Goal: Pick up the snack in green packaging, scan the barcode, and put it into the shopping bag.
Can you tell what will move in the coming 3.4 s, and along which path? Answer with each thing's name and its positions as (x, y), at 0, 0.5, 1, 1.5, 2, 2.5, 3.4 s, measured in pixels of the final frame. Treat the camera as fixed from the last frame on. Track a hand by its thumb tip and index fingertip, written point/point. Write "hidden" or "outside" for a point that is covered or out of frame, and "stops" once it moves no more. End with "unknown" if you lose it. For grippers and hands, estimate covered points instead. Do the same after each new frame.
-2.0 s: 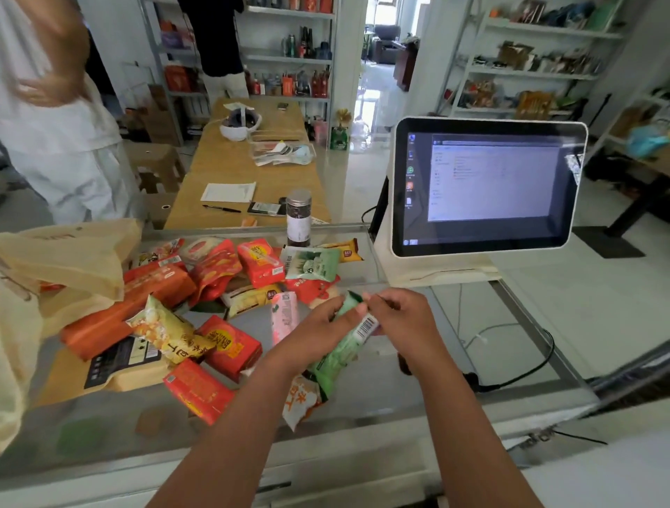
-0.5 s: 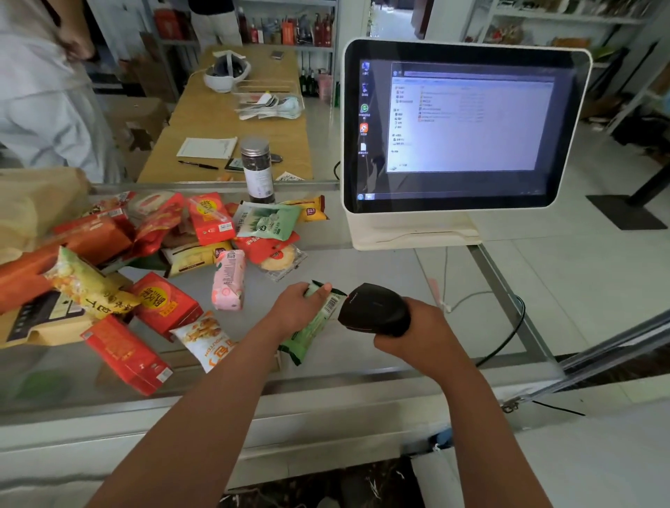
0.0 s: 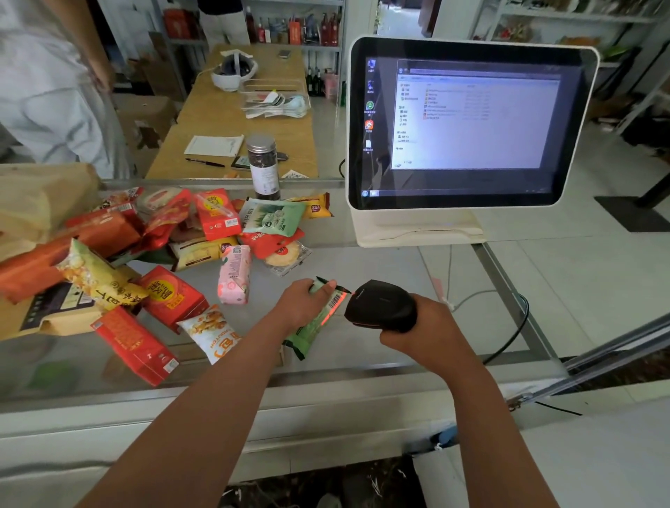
green snack bar packet: (317, 319) (318, 318) (318, 319) (317, 320) (260, 283) outside outside
black handheld barcode scanner: (382, 308) (382, 305) (370, 310) (360, 309) (388, 319) stops
pale yellow plastic shopping bag: (40, 209) (40, 209) (40, 209) (40, 209) (40, 209) (40, 209) outside
left hand: (334, 278)/(323, 300) (336, 277)/(326, 299) (336, 276)/(319, 301) (330, 277)/(317, 301) (262, 226)/(261, 231) outside/(7, 234) outside
right hand: (380, 331)/(385, 312) (378, 328)/(385, 314) (368, 340)/(373, 309) (365, 330)/(367, 305) (297, 289)/(317, 255) outside outside

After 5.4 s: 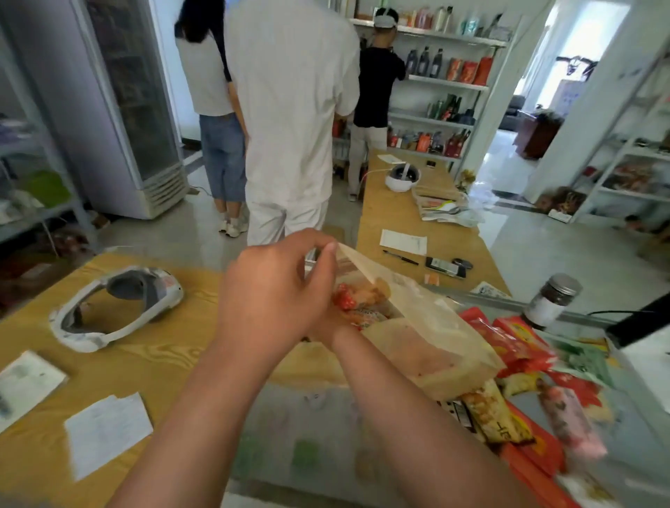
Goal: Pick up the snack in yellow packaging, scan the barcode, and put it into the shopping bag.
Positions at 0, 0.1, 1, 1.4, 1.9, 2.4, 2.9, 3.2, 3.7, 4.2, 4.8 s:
yellow snack packet: (494, 413) (494, 413) (585, 383) (665, 400) (625, 370) outside outside outside outside (667, 479) (663, 477)
pale yellow plastic shopping bag: (398, 335) (406, 338) (310, 319) stops
left hand: (332, 244)/(336, 242) (342, 237)/(342, 233) (608, 306)/(590, 322) (625, 338)/(619, 403) (609, 362)/(615, 379) outside outside outside outside/(662, 453) outside/(656, 451) outside/(652, 450)

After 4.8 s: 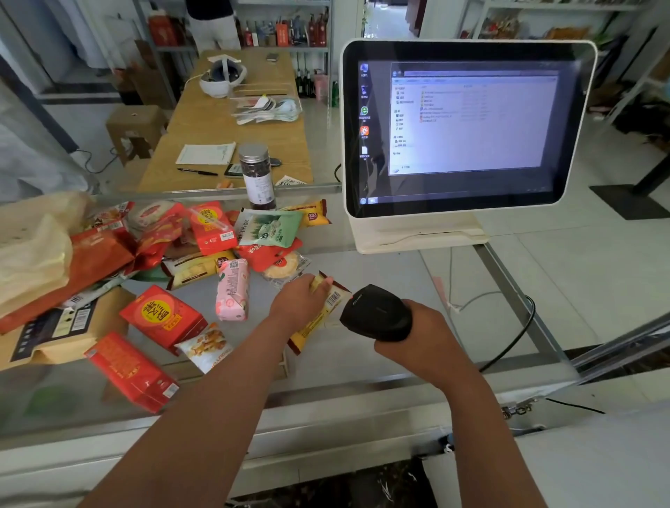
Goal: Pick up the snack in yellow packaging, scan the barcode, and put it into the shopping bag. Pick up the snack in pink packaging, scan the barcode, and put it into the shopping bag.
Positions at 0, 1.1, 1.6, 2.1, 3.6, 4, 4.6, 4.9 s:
yellow snack packet: (318, 312) (320, 312) (315, 310) (239, 311) outside hidden hidden hidden
black handheld barcode scanner: (377, 314) (386, 314) (375, 322) (379, 334) stops
pale yellow plastic shopping bag: (33, 249) (33, 249) (33, 249) (33, 249) (114, 247) (129, 257) (108, 271) (94, 288)
left hand: (329, 275)/(318, 292) (330, 275)/(319, 288) (319, 273)/(311, 285) (225, 256)/(248, 272) outside outside outside outside
right hand: (373, 340)/(377, 317) (379, 335)/(388, 311) (369, 353)/(377, 319) (224, 313)/(242, 284) outside unknown

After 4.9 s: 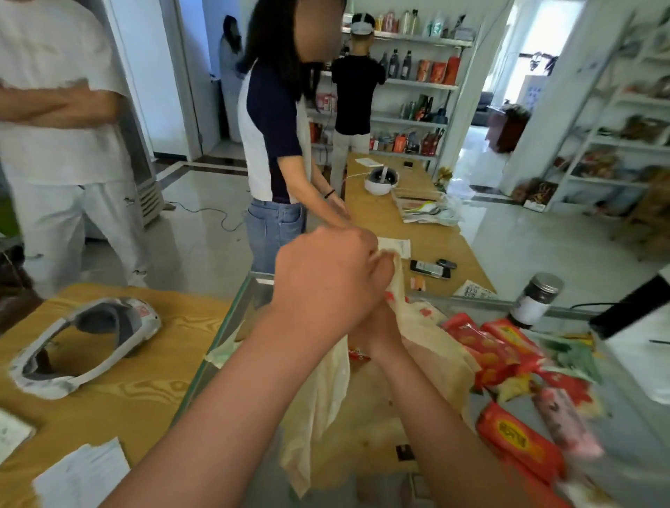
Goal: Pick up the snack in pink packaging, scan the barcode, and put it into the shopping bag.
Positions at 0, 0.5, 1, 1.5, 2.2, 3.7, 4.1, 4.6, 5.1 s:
pink snack packet: (566, 421) (565, 416) (563, 411) (624, 384) outside (646, 438) (638, 433) stops
pale yellow plastic shopping bag: (377, 377) (359, 350) stops
left hand: (395, 242)/(369, 254) (589, 335)/(553, 340) (637, 395)/(613, 402) (626, 379)/(588, 391) outside (668, 434)/(629, 423) (658, 425)/(620, 420) (663, 427)/(615, 416) (664, 428)/(611, 414)
right hand: (349, 305)/(343, 305) (541, 408)/(545, 403) (564, 431)/(580, 408) (627, 391)/(629, 385) outside outside outside outside outside

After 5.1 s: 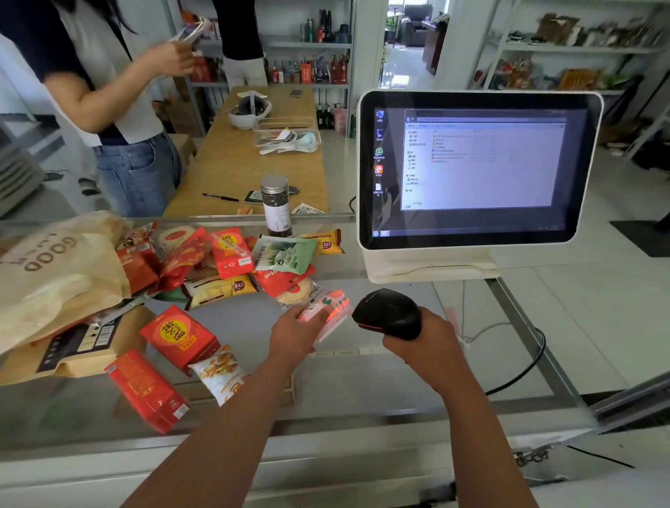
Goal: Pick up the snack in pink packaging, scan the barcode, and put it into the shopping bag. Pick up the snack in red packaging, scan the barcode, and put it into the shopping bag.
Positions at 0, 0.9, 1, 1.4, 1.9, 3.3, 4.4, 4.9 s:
pink snack packet: (327, 313) (326, 313) (326, 313) (324, 313) (296, 295) outside hidden hidden
black handheld barcode scanner: (388, 315) (389, 317) (387, 323) (379, 341) (399, 347) stops
pale yellow plastic shopping bag: (58, 278) (58, 278) (58, 278) (58, 278) (58, 278) (60, 292) hidden (49, 277)
left hand: (327, 302)/(307, 300) (325, 304)/(309, 302) (325, 304)/(309, 303) (324, 303)/(311, 304) (298, 314)/(285, 276) outside unknown
right hand: (385, 334)/(390, 321) (384, 338)/(393, 325) (380, 351)/(387, 334) (381, 362)/(384, 335) (278, 302)/(293, 288) outside unknown

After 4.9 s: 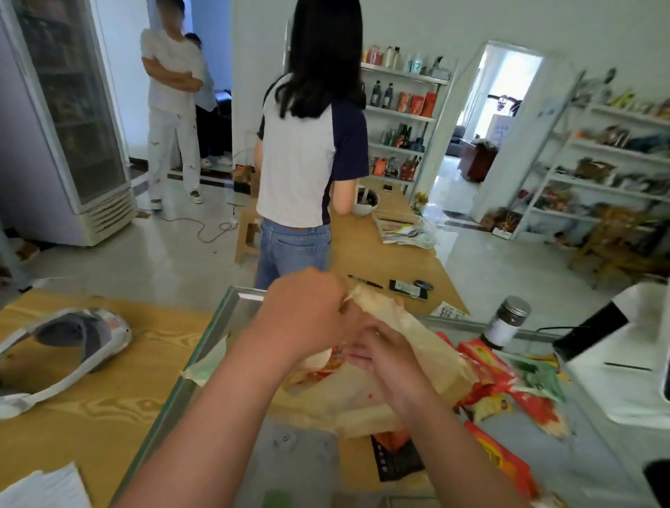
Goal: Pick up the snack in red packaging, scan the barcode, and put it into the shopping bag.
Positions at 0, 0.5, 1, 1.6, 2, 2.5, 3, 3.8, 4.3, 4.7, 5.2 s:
red snack pouch: (476, 375) (476, 375) (476, 375) (459, 364) (522, 355) (563, 354) (647, 388) (633, 407) (615, 418) (608, 429) (601, 429)
black handheld barcode scanner: (658, 480) (658, 480) (658, 480) (658, 480) (658, 480) (658, 480) (658, 480) (658, 480) (664, 503) outside outside
pale yellow plastic shopping bag: (366, 372) (338, 354) (318, 368) stops
left hand: (355, 293)/(329, 311) (395, 400)/(389, 390) outside/(332, 484) (449, 411)/(417, 414) (520, 354)/(511, 372) (591, 378)/(579, 365) outside/(640, 396) (659, 444)/(633, 416) (648, 453)/(630, 433) (647, 465)/(610, 439) (638, 465)/(599, 438)
right hand: (360, 330)/(348, 325) (493, 395)/(482, 385) (519, 429)/(515, 420) (478, 366)/(482, 372) (553, 357)/(554, 365) (603, 407)/(596, 391) outside/(659, 415) (665, 444)/outside outside outside outside

